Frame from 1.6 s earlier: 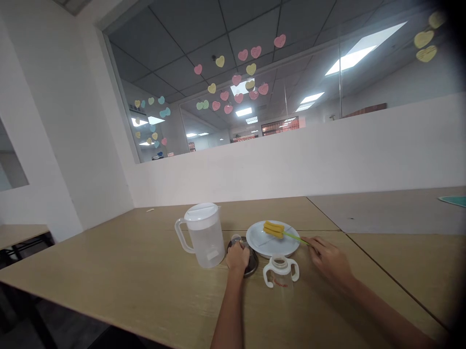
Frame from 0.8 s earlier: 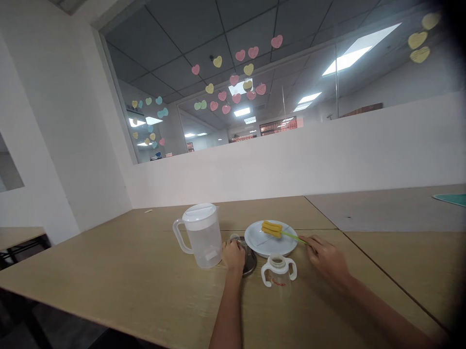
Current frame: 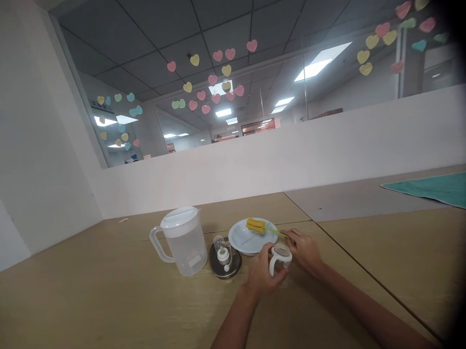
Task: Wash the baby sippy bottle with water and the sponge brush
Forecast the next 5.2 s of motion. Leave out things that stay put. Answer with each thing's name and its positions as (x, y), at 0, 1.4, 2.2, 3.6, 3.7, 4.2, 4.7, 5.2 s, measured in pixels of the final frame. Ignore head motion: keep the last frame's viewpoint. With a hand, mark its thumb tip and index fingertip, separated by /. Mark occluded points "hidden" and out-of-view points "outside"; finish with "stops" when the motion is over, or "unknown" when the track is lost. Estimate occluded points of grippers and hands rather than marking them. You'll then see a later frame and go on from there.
clear sippy bottle with white handles: (280, 263) (244, 239) (243, 238) (273, 259) (277, 260) (275, 267) stops
yellow sponge brush with green handle: (266, 229) (264, 235) (266, 234) (285, 244) stops
left hand: (286, 272)/(277, 248) (245, 244)/(256, 234) (242, 242)/(253, 232) (277, 264)/(259, 238) (284, 269)/(267, 241) (266, 257)/(257, 241) (222, 249)/(223, 245) (223, 249)/(227, 246)
right hand: (290, 238)/(280, 233) (283, 233)/(279, 232) (288, 231)/(285, 234) (294, 253)/(286, 239) unknown

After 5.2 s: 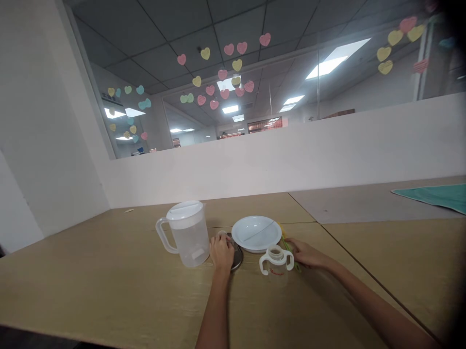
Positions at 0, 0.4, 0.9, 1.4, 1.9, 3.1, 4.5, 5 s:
clear straw with white weighted ball: hidden hidden (225, 242) (223, 231) (230, 230) (250, 245) (243, 243) (244, 242)
thin wire straw brush: (257, 232) (257, 232) (257, 232) (257, 232) (257, 232) (259, 230) (252, 208) (250, 209)
left hand: (226, 244)/(229, 241) (232, 248)/(233, 248) (229, 246)/(232, 248) (225, 233)/(220, 225) (231, 232)/(231, 227) (252, 242)/(256, 238) (246, 237)/(249, 235) (246, 237)/(250, 238)

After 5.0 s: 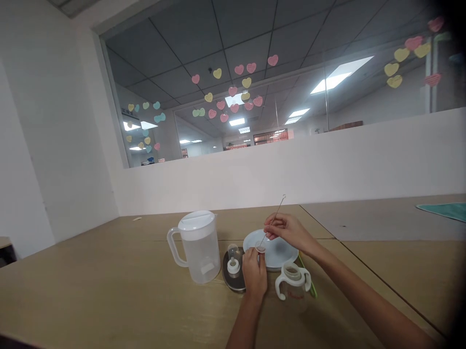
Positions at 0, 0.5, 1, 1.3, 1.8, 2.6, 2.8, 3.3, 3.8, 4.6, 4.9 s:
thin wire straw brush: (273, 220) (268, 238) (270, 241) (268, 240) (274, 236) (275, 235) (272, 237) (269, 239) (265, 246) (260, 250) (263, 246)
right hand: (266, 227)/(267, 228) (263, 236)/(260, 239) (267, 239)/(261, 243) (268, 235)/(262, 239) (270, 235)/(266, 238) (267, 235)/(265, 238) (267, 237)/(263, 241) (262, 228)/(259, 235) (258, 234)/(267, 252) (256, 244)/(257, 249) (256, 237)/(261, 242)

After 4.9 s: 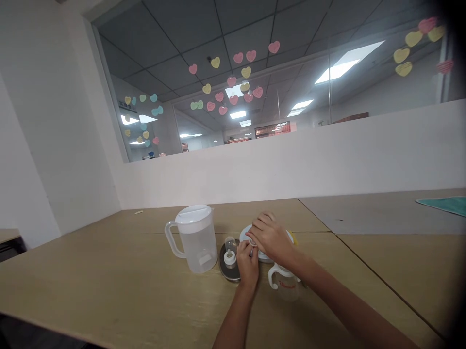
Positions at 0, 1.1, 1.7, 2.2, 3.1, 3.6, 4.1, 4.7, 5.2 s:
clear straw with white weighted ball: (253, 249) (261, 248) (260, 251) (262, 247) (272, 243) (274, 226) (275, 246) (283, 262) (286, 269)
thin wire straw brush: (255, 239) (242, 236) (264, 226) (255, 242) stops
white collar with silicone nipple: (230, 258) (230, 258) (230, 258) (230, 258) (230, 258) (230, 255) (230, 252) (236, 242) (256, 240)
left hand: (255, 245)/(260, 248) (262, 249)/(266, 246) (261, 250)/(264, 251) (260, 248)/(264, 248) (246, 244)/(245, 236) (233, 243)/(233, 237) (231, 255)/(224, 237) (231, 242)/(225, 232) (255, 252)/(266, 248)
right hand: (249, 231)/(255, 236) (272, 207)/(277, 211) (289, 198)/(290, 202) (270, 235)/(267, 232) (276, 240)/(275, 246) (270, 216)/(269, 216) (266, 238)/(264, 239) (276, 259)/(272, 249) (255, 244)/(249, 237)

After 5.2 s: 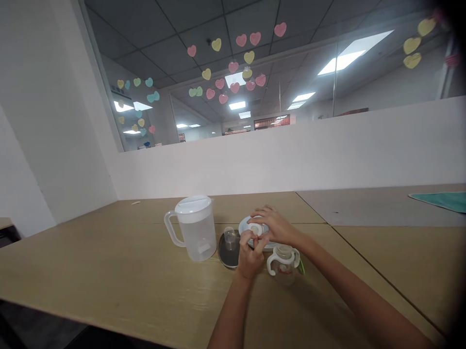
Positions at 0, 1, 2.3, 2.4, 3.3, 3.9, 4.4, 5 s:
white collar with silicone nipple: (255, 230) (278, 207) (283, 242) (283, 243) (283, 247) stops
left hand: (254, 241)/(266, 238) (267, 243)/(267, 233) (291, 259)/(276, 240) (291, 259)/(277, 241) (294, 258)/(281, 245) (297, 267)/(279, 236) (299, 267)/(277, 236) (235, 232)/(235, 225)
right hand: (255, 234)/(248, 227) (275, 215)/(279, 211) (285, 247)/(276, 239) (285, 240)/(277, 238) (278, 234)/(271, 230) (280, 251)/(271, 235) (275, 246)/(276, 237) (272, 251)/(270, 232)

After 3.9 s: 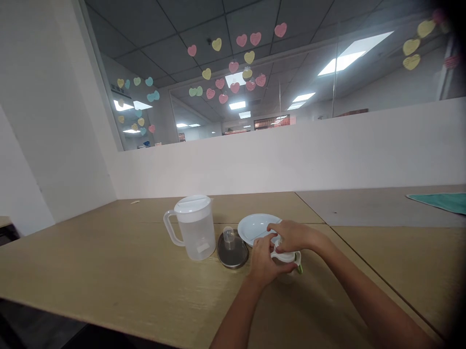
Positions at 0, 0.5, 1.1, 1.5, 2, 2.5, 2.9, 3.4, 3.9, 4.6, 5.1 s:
clear plastic dome cap: (229, 238) (229, 238) (229, 232) (229, 234) (236, 223) (270, 216) (279, 230) (279, 235) stops
left hand: (295, 266)/(277, 235) (297, 267)/(276, 235) (234, 232)/(234, 224) (235, 240)/(235, 232) (241, 227)/(229, 217) (264, 242)/(252, 223) (288, 259)/(268, 226) (289, 259)/(274, 234) (289, 259)/(276, 237) (290, 260)/(274, 238) (289, 261)/(272, 242)
right hand: (279, 250)/(269, 235) (273, 246)/(274, 237) (270, 250)/(269, 231) (272, 249)/(269, 230) (268, 238)/(259, 216) (268, 224)/(261, 212) (276, 235)/(272, 226) (283, 248)/(274, 236) (285, 249)/(273, 236) (284, 247)/(274, 236) (277, 245)/(275, 233)

